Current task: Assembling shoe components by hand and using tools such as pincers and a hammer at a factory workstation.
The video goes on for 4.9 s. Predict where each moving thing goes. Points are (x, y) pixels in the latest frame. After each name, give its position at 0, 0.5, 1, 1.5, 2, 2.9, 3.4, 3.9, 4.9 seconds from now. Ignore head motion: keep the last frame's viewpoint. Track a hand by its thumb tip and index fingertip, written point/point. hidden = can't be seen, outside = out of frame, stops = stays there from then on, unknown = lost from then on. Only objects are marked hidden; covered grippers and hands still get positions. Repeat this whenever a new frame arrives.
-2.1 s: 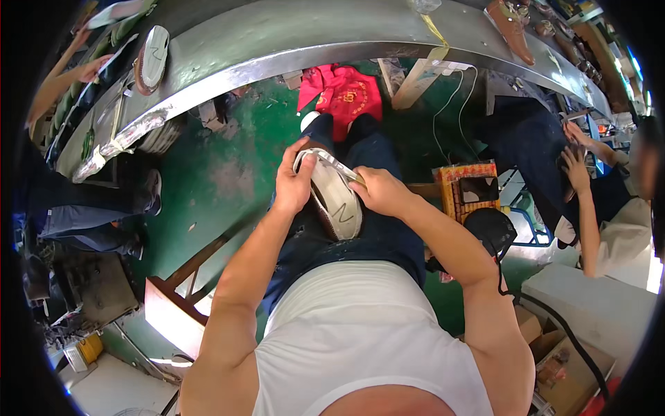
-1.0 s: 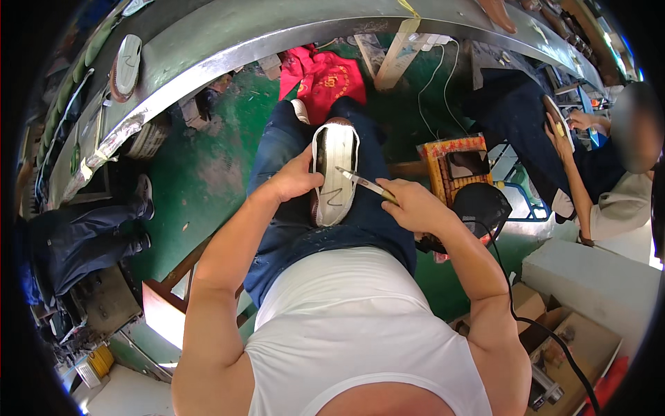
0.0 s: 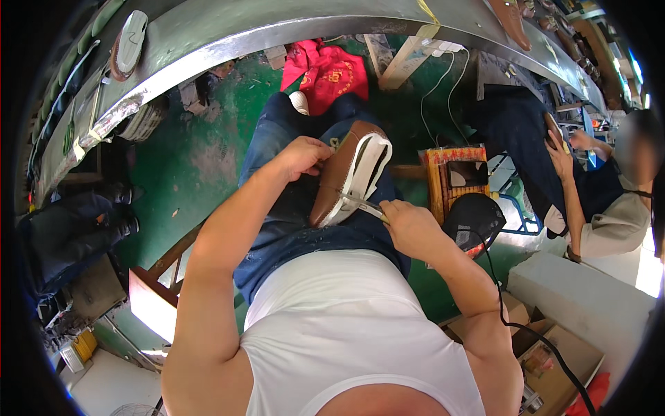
brown leather shoe on a last: (351, 175) (347, 172) (350, 178) (345, 171) (334, 175) (334, 170) (316, 168) stops
metal lasting pincers: (364, 206) (365, 218) (375, 221) (374, 208) (346, 186) (365, 166) (342, 146) (400, 175) (470, 215)
left hand: (333, 153)/(334, 154) (321, 159)/(330, 155) (317, 139)/(326, 141) (315, 114)/(305, 112) (305, 165)/(314, 171) (328, 181)/(331, 154) (307, 183)/(300, 159) (314, 211)/(302, 157) (312, 128)/(314, 106)
right hand: (393, 222)/(388, 209) (390, 234)/(385, 219) (394, 239)/(392, 225) (388, 232)/(392, 227) (368, 205)/(372, 197) (380, 182)/(384, 178) (348, 161)/(357, 163) (577, 68)/(566, 80) (460, 224)/(476, 215)

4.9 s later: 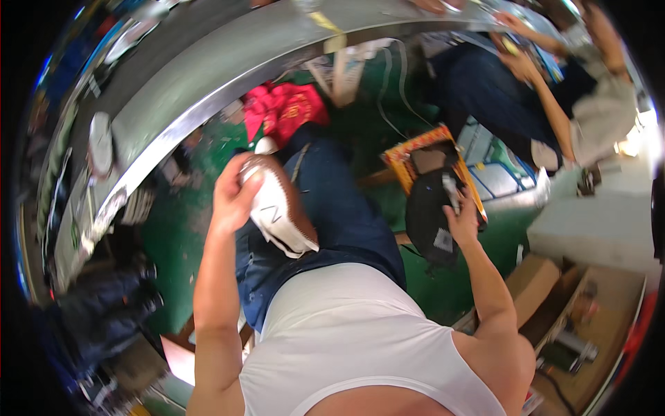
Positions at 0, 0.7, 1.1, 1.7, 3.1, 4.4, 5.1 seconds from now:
brown leather shoe on a last: (279, 206) (305, 211) (311, 209) (300, 208) (316, 205) (279, 175) (216, 10)
metal lasting pincers: (453, 193) (327, 212) (319, 206) (311, 210) (315, 200) (464, 162) (288, 7)
left hand: (258, 177)/(255, 157) (280, 210)/(282, 209) (289, 208)/(290, 210) (281, 210)/(284, 197) (313, 220)/(288, 196) (263, 205)/(253, 171) (208, 17)/outside
right hand: (447, 206)/(460, 191) (347, 232)/(347, 229) (340, 222)/(344, 218) (328, 226)/(336, 219) (328, 212)/(343, 208) (458, 176)/(471, 168) (293, 26)/(283, 32)

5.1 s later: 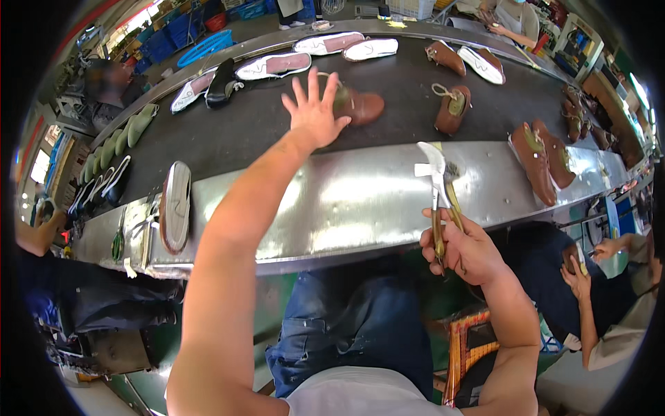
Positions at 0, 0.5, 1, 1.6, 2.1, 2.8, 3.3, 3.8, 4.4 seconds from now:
metal lasting pincers: (439, 192) (371, 60) (336, 56) (344, 61) (345, 58) (344, 58) (307, 65) (351, 251) (414, 339)
brown leather shoe on a last: (175, 206) (175, 206) (175, 206) (175, 206) (175, 206) (175, 206) (175, 206) (129, 226) (360, 346)
black shoe with orange laces: (273, 67) (273, 67) (273, 67) (250, 93) (173, 213) (173, 215) (223, 215) stops
black shoe with orange laces: (328, 44) (328, 44) (328, 44) (328, 44) (328, 44) (315, 53) (242, 91) (186, 206) (186, 206)
left hand: (337, 117)/(325, 79) (323, 92)/(317, 94) (255, 77)/(235, 57) (231, 98)/(223, 112) (162, 271)/(143, 264) (156, 278)/(133, 269) (156, 251)/(132, 238) (134, 244)/(140, 242) (360, 369)/(335, 335)
right hand: (439, 228)/(423, 217) (369, 66)/(367, 72) (334, 53)/(334, 61) (339, 50)/(338, 53) (340, 48)/(339, 49) (338, 52)/(340, 57) (317, 72)/(317, 79) (363, 282)/(353, 281) (410, 358)/(407, 354)

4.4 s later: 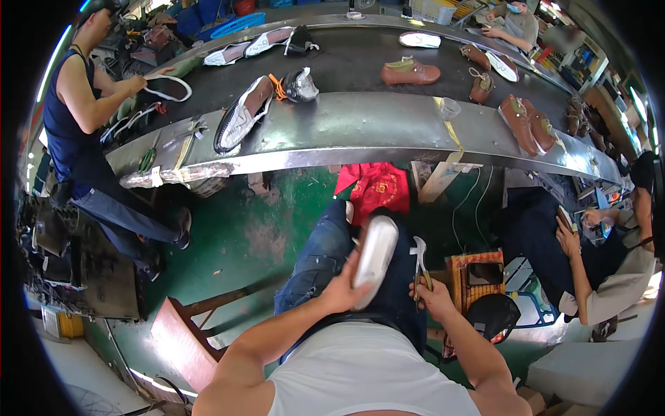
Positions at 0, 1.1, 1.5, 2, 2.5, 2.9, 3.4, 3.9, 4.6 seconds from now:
metal lasting pincers: (421, 267) (411, 270) (405, 273) (386, 269) (367, 267) (379, 265) (378, 236) (400, 243) (396, 285)
brown leather shoe on a last: (373, 260) (370, 257) (367, 268) (353, 269) (343, 271) (348, 270) (359, 270) (378, 272) (375, 274)
left hand: (371, 287)/(349, 253) (350, 222)/(345, 206) (381, 242)/(382, 225) (352, 248)/(350, 222) (338, 246)/(341, 229) (344, 240)/(343, 225) (351, 271)/(345, 238) (345, 222)/(358, 233) (369, 292)/(361, 264)
right hand: (417, 286)/(414, 284) (410, 289)/(406, 289) (405, 298)/(402, 292) (392, 287)/(385, 285) (375, 284)/(377, 273) (388, 284)/(385, 292) (364, 269)/(378, 254) (390, 284)/(385, 269) (410, 302)/(409, 282)

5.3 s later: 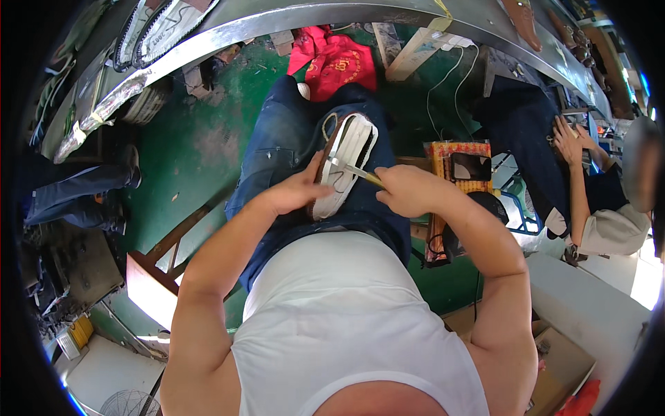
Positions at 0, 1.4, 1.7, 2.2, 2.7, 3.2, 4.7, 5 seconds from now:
metal lasting pincers: (356, 172) (353, 162) (392, 160) (398, 166) (376, 173) (366, 153) (370, 161) (371, 169)
brown leather shoe on a last: (343, 166) (342, 160) (344, 149) (336, 164) (342, 163) (351, 165) (345, 156) (347, 158)
left hand: (335, 183)/(326, 154) (329, 183)/(311, 145) (316, 193)/(313, 140) (350, 143)/(334, 111) (325, 164)/(323, 162) (334, 165)/(330, 165) (343, 166)/(323, 136) (342, 167)/(334, 131)
right hand: (379, 191)/(383, 183) (366, 173)/(371, 176) (394, 176)/(390, 187) (397, 185)/(395, 192) (385, 197)/(391, 197) (375, 186)/(373, 189) (390, 176)/(388, 158) (374, 193)/(371, 190)

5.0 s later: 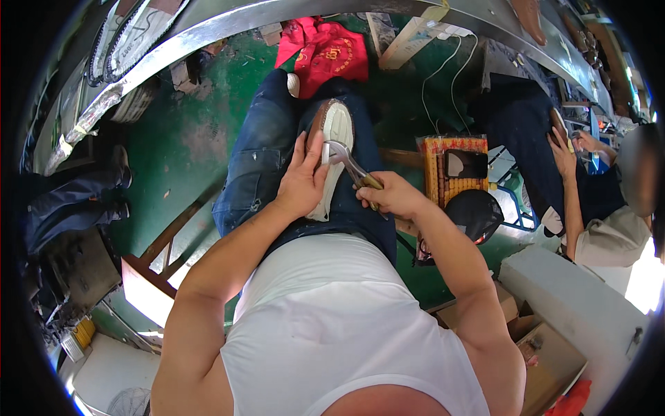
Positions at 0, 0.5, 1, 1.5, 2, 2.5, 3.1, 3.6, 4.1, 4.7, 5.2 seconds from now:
metal lasting pincers: (354, 170) (358, 131) (343, 151) (371, 143) outside outside outside outside stops
brown leather shoe on a last: (329, 158) (332, 158) (327, 164) (323, 159) (256, 18) outside outside outside hidden hidden hidden
black shoe with orange laces: (142, 33) (142, 33) (142, 33) (142, 33) (142, 33) (142, 33) outside (320, 128) (306, 146) (307, 153) (304, 146)
left hand: (325, 167)/(315, 130) (329, 168)/(331, 135) (321, 192)/(302, 152) (314, 176)/(305, 143) (233, 19)/(275, 18) outside (148, 30)/(125, 44) (261, 158)/(256, 106) (287, 87)/(295, 93) (300, 99)/(297, 100) (298, 137)/(302, 137)
right hand: (359, 193)/(356, 190) (367, 142)/(366, 156) (359, 167)/(373, 171) (379, 154)/(377, 167) (387, 21)/(403, 13) outside outside (390, 82)/(348, 98) (332, 183)/(336, 174) (350, 132)/(332, 141) (333, 105)/(329, 122)

